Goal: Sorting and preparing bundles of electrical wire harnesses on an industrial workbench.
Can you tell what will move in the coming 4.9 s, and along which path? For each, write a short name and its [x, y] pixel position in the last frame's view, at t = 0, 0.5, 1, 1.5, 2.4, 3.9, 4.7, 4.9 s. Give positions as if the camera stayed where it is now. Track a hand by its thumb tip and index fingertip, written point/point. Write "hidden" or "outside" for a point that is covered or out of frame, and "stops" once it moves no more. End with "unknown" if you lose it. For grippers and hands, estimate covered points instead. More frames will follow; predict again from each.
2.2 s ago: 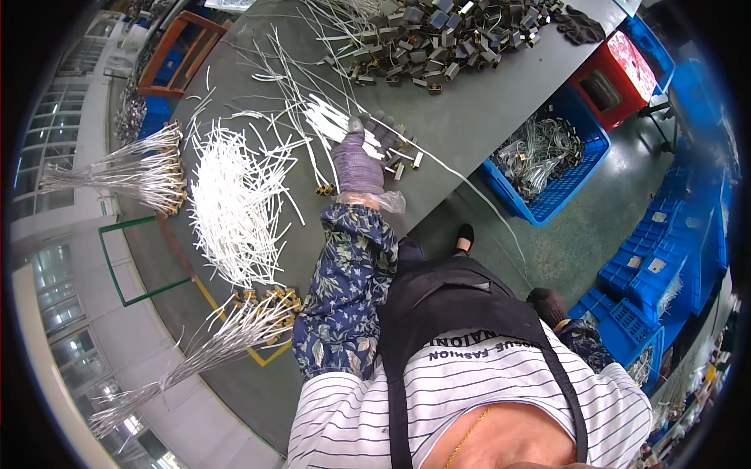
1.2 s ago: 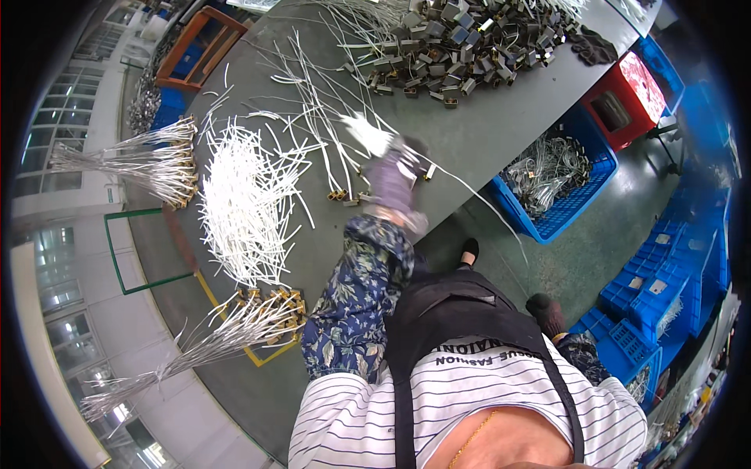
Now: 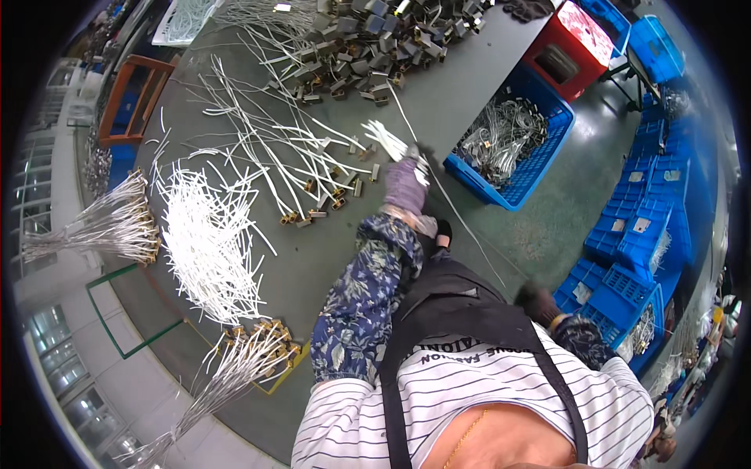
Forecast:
bunch of white sleeves: [393, 145] [275, 118] [395, 174] [329, 149] [317, 130] [398, 148] [402, 175] [361, 154]
wire with metal connector: [446, 197] [418, 201] [327, 125] hidden hidden hidden hidden hidden
wire with metal connector: hidden hidden hidden [388, 98] [438, 207] hidden hidden hidden
wire with metal connector: hidden hidden hidden hidden hidden [457, 211] [379, 144] [345, 113]
left hand: [414, 147]/[421, 147] [290, 100]/[303, 99] [414, 187]/[408, 189] [352, 163]/[358, 166] [341, 120]/[349, 118] [423, 151]/[431, 154] [425, 187]/[425, 189] [382, 169]/[378, 174]
right hand: [519, 306]/[522, 303] [522, 311]/[526, 300] [434, 221]/[436, 185] [406, 109]/[415, 97] [526, 310]/[529, 301] [527, 311]/[534, 311] [491, 265]/[489, 253] [406, 183]/[407, 151]

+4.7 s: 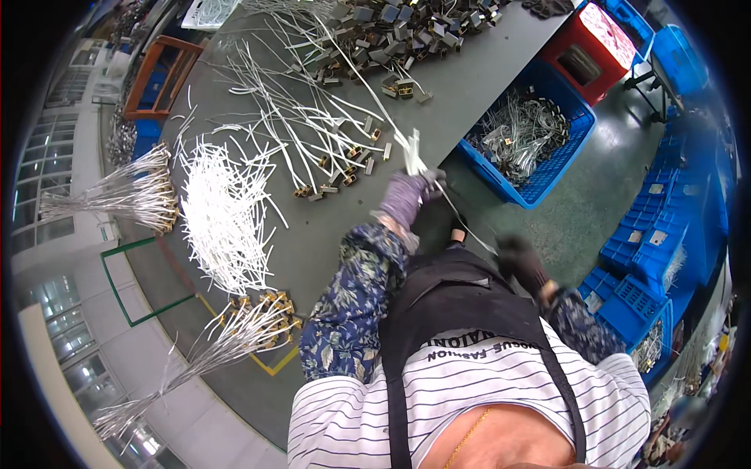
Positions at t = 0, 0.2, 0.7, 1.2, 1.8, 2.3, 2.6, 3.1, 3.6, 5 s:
bunch of white sleeves: [413, 156] [375, 134] [382, 139] [349, 99] [355, 100] [365, 131] [340, 139] [376, 125] [314, 117] [399, 153]
wire with metal connector: [393, 127] [361, 95] hidden hidden hidden hidden hidden hidden hidden hidden
wire with metal connector: hidden hidden [420, 118] [456, 197] [452, 188] [324, 77] hidden hidden hidden hidden
wire with metal connector: hidden hidden hidden hidden hidden hidden [408, 79] [455, 201] [439, 206] [348, 110]
left hand: [435, 169]/[435, 171] [394, 149]/[390, 155] [387, 152]/[398, 151] [372, 96]/[382, 97] [377, 108]/[384, 109] [348, 143]/[341, 142] [374, 140]/[381, 145] [396, 122]/[407, 125] [334, 103]/[344, 99] [426, 167]/[429, 171]
right hand: [500, 255]/[499, 244] [413, 160]/[418, 132] [456, 199]/[460, 198] [535, 316]/[538, 312] [526, 300]/[528, 289] [397, 111]/[412, 84] [431, 109]/[436, 102] [535, 323]/[533, 321] [529, 311]/[530, 306] [427, 180]/[427, 150]

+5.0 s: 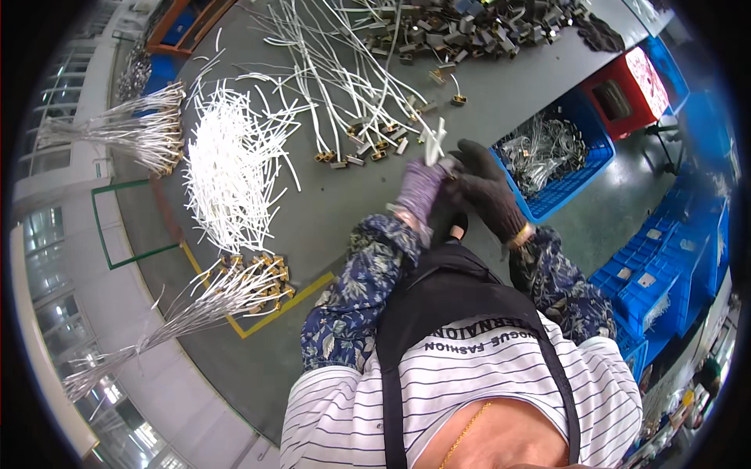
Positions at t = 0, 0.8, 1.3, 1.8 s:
bunch of white sleeves: [433, 143] [285, 158] [358, 101] [254, 143]
bundle of sleeved wires with connectors: [346, 88] [322, 90] [332, 79] [313, 86]
left hand: [458, 163]/[457, 167] [297, 152]/[309, 161] [366, 115]/[369, 115] [263, 165]/[249, 161]
right hand: [460, 176]/[464, 146] [355, 66]/[372, 53] [356, 97]/[356, 89] [351, 100]/[342, 107]

